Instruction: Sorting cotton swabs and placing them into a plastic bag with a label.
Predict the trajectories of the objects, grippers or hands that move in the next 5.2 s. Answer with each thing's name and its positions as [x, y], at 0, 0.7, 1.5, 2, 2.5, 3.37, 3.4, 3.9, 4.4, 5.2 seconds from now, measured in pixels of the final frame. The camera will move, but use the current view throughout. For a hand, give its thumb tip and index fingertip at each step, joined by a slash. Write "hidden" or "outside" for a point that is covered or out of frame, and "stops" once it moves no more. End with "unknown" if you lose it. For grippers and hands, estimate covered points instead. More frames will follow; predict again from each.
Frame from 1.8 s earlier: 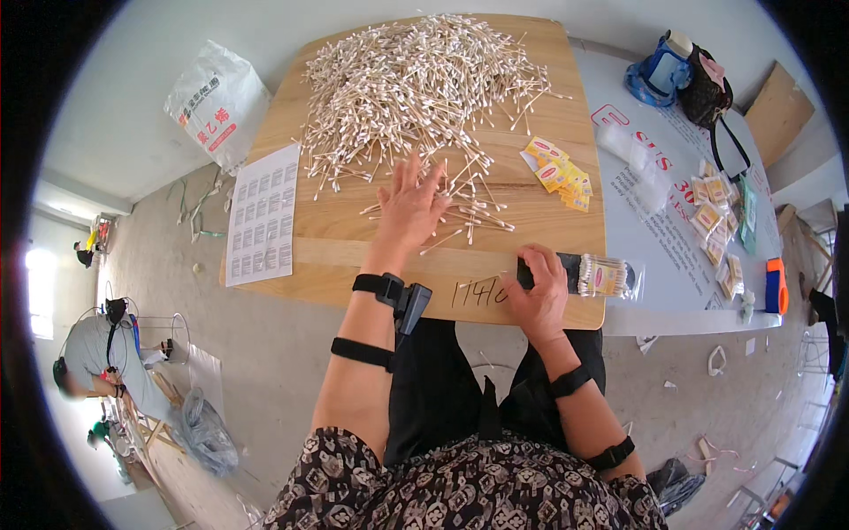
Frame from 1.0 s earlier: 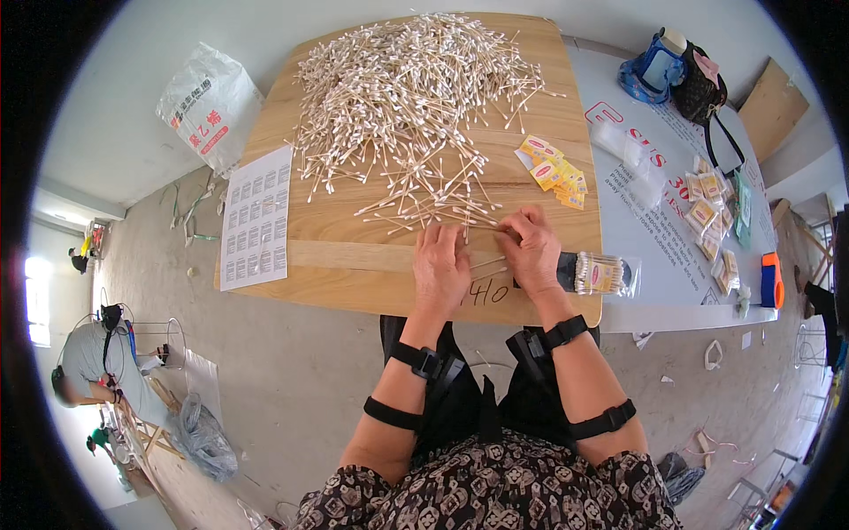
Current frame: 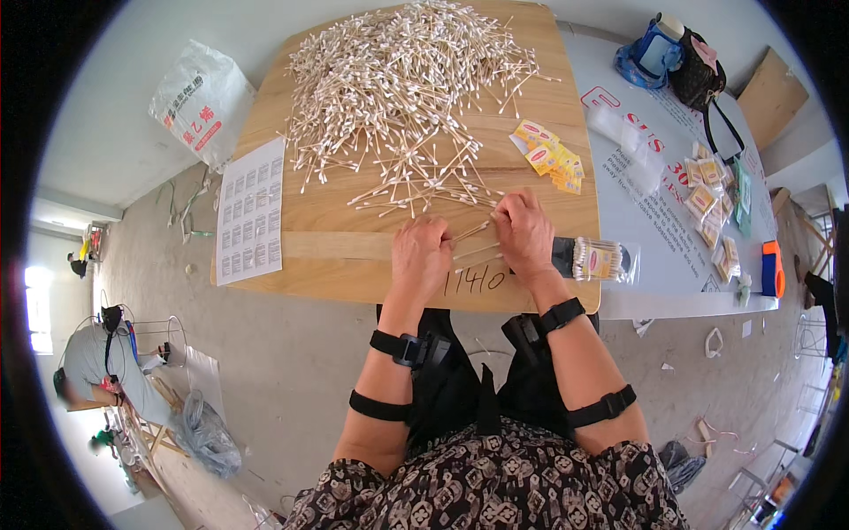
small bunch of cotton swabs: [475, 248] [479, 251] [477, 248] [477, 248] [477, 248] [477, 248] [477, 248] [486, 241] [492, 233] [508, 247]
left hand: [446, 243]/[445, 241] [459, 235]/[456, 221] [442, 188]/[440, 183] [444, 190]/[445, 186] [459, 219]/[464, 208] [461, 192]/[440, 151] [462, 193]/[441, 151] [484, 217]/[472, 171] [512, 236]/[479, 183] [479, 221]/[470, 194]
right hand: [496, 214]/[504, 213] [492, 225]/[502, 212] [503, 235]/[511, 231] [493, 219]/[498, 215] [480, 196]/[496, 183] [483, 179]/[487, 173] [480, 174]/[483, 168] [511, 214]/[508, 211] [545, 238]/[542, 223] [544, 218]/[533, 203]

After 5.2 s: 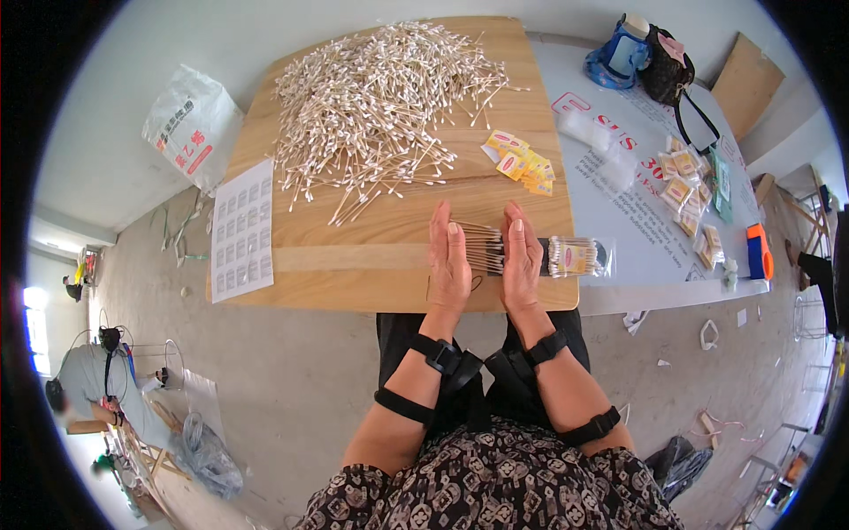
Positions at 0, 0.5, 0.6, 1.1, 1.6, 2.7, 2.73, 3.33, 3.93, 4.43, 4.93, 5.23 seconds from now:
small bunch of cotton swabs: [483, 249] [482, 249] [482, 250] [490, 251] [491, 252] [492, 250] [494, 249] [514, 252] [544, 256] [551, 254] hidden hidden
left hand: [455, 227]/[446, 204] [446, 208]/[437, 189] [455, 203]/[448, 187] [460, 215]/[464, 201] [494, 280]/[478, 228] [501, 282]/[482, 230] [500, 282]/[481, 231] [526, 287]/[506, 236] [565, 290]/[544, 239] [539, 238]/[517, 212] [537, 239]/[529, 215] [544, 245]/[535, 217]
right hand: [518, 221]/[508, 208] [526, 214]/[514, 202] [528, 213]/[514, 201] [522, 214]/[509, 202] [503, 268]/[499, 237] [501, 282]/[501, 236] [502, 282]/[503, 236] [565, 263]/[574, 228] [566, 263]/[574, 228] [585, 243]/[582, 244] [583, 251]/[592, 238] [573, 276]/[575, 233]

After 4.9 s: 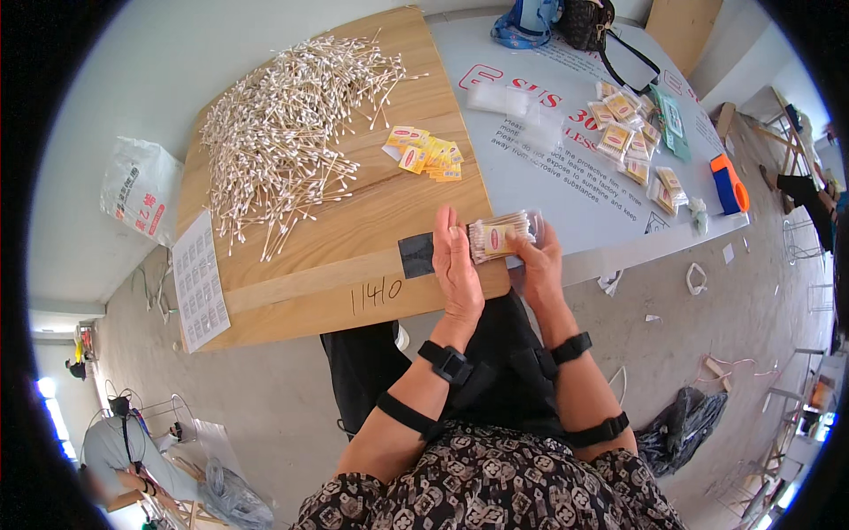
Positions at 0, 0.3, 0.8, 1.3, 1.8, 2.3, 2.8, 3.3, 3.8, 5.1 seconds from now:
labeled plastic bag of cotton swabs: [501, 236] [497, 238] [494, 237] [493, 239] [493, 237] [522, 229] [509, 234] [510, 233] [513, 232] [543, 255]
left hand: [452, 230]/[446, 205] [457, 235]/[451, 205] [456, 222]/[469, 200] [444, 214]/[460, 223] [469, 214]/[476, 218] [527, 277]/[505, 224] [465, 234]/[463, 224] [471, 217]/[469, 216] [482, 203]/[480, 196] [515, 249]/[537, 234]
right hand: [510, 229]/[522, 213] [506, 257]/[495, 213] [494, 258]/[487, 226] [495, 261]/[484, 225] [498, 259]/[489, 217] [562, 225]/[516, 211] [523, 216]/[517, 207] [520, 219]/[518, 207] [518, 218]/[517, 208] [554, 232]/[542, 226]

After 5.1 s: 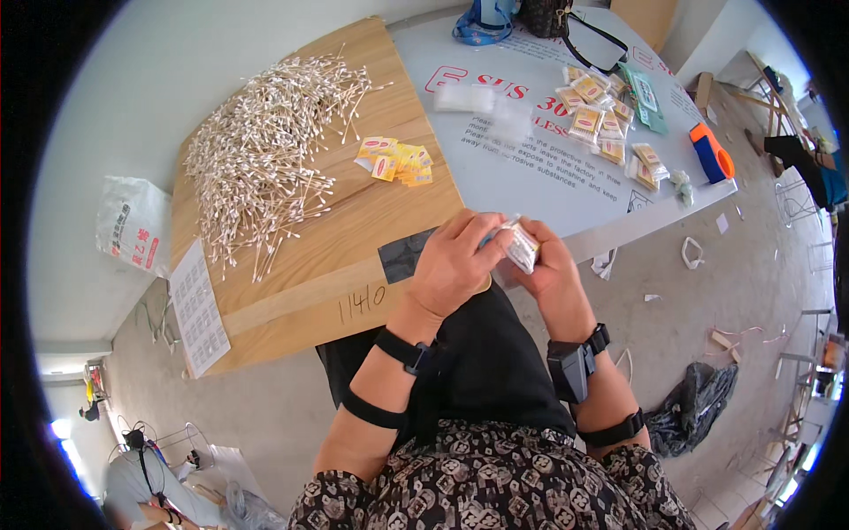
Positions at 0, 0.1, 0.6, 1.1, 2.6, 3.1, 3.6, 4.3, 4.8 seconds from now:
labeled plastic bag of cotton swabs: [517, 246] [499, 253] [430, 270] [430, 275] [434, 268] [428, 268] [415, 273] [429, 269] [429, 268]
left hand: [491, 244]/[509, 225] [468, 264]/[479, 248] [415, 274]/[419, 269] [424, 273]/[416, 273] [420, 270]/[417, 267] [402, 272]/[405, 267] [402, 276]/[400, 273] [400, 278]/[402, 269] [425, 270]/[421, 265]
right hand: [530, 222]/[517, 218] [503, 223]/[486, 229] [440, 273]/[435, 259] [437, 274]/[448, 269] [448, 264]/[454, 260] [449, 264]/[454, 260] [415, 273]/[421, 271] [443, 270]/[439, 252] [434, 268]/[435, 258]

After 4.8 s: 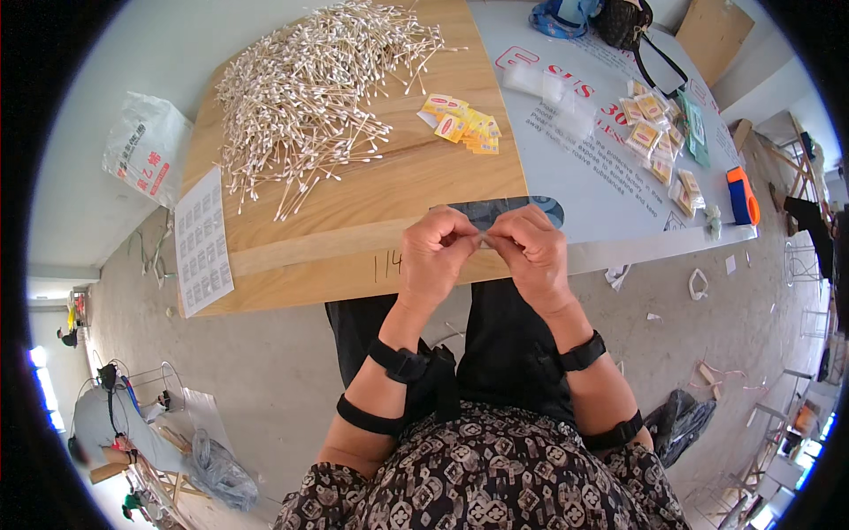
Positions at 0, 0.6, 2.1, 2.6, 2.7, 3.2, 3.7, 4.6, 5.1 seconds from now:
labeled plastic bag of cotton swabs: [483, 240] [484, 239] [473, 281] [473, 288] [475, 287] [477, 297] [468, 272] [473, 268] [486, 291]
left hand: [477, 241]/[475, 236] [466, 240]/[469, 234] [492, 299]/[485, 264] [501, 305]/[491, 278] [504, 303]/[492, 277] [507, 315]/[495, 286] [464, 287]/[456, 263] [449, 256]/[447, 233] [471, 279]/[472, 269]
right hand: [489, 241]/[493, 231] [499, 240]/[506, 232] [479, 290]/[477, 265] [475, 295]/[472, 274] [477, 296]/[473, 274] [480, 298]/[473, 274] [475, 295]/[469, 279] [499, 257]/[505, 254] [490, 275]/[504, 273]

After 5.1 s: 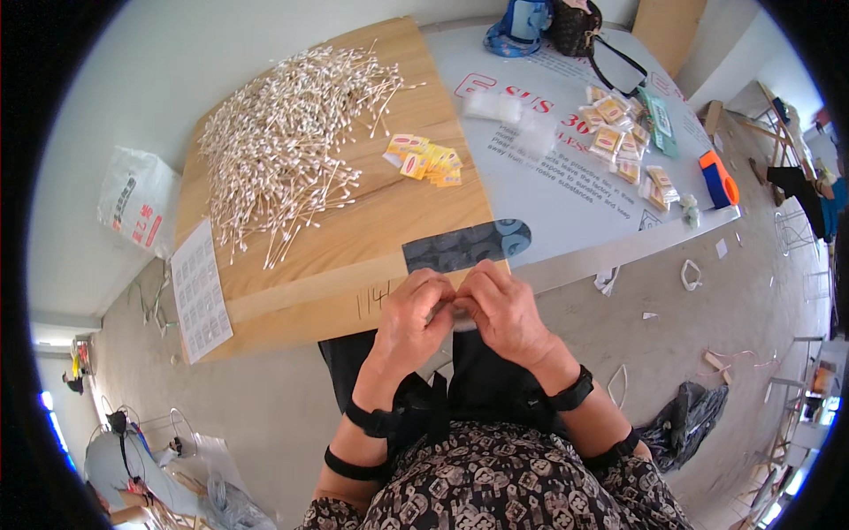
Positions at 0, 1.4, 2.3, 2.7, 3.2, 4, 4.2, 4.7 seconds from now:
empty clear plastic bag: hidden [534, 138] [549, 140] [497, 232] [487, 260] [462, 301] [478, 305] [483, 313]
left hand: [445, 305]/[444, 296] [378, 228]/[376, 222] [375, 227]/[371, 217] [485, 241]/[484, 252] [464, 278]/[466, 280] [470, 300]/[469, 311] [475, 297]/[475, 309] [479, 300]/[478, 309]
right hand: [462, 300]/[474, 296] [529, 160]/[536, 158] [559, 153]/[563, 153] [519, 240]/[519, 240] [473, 290]/[483, 282] [477, 312]/[477, 312] [485, 309]/[487, 306] [496, 309]/[493, 312]

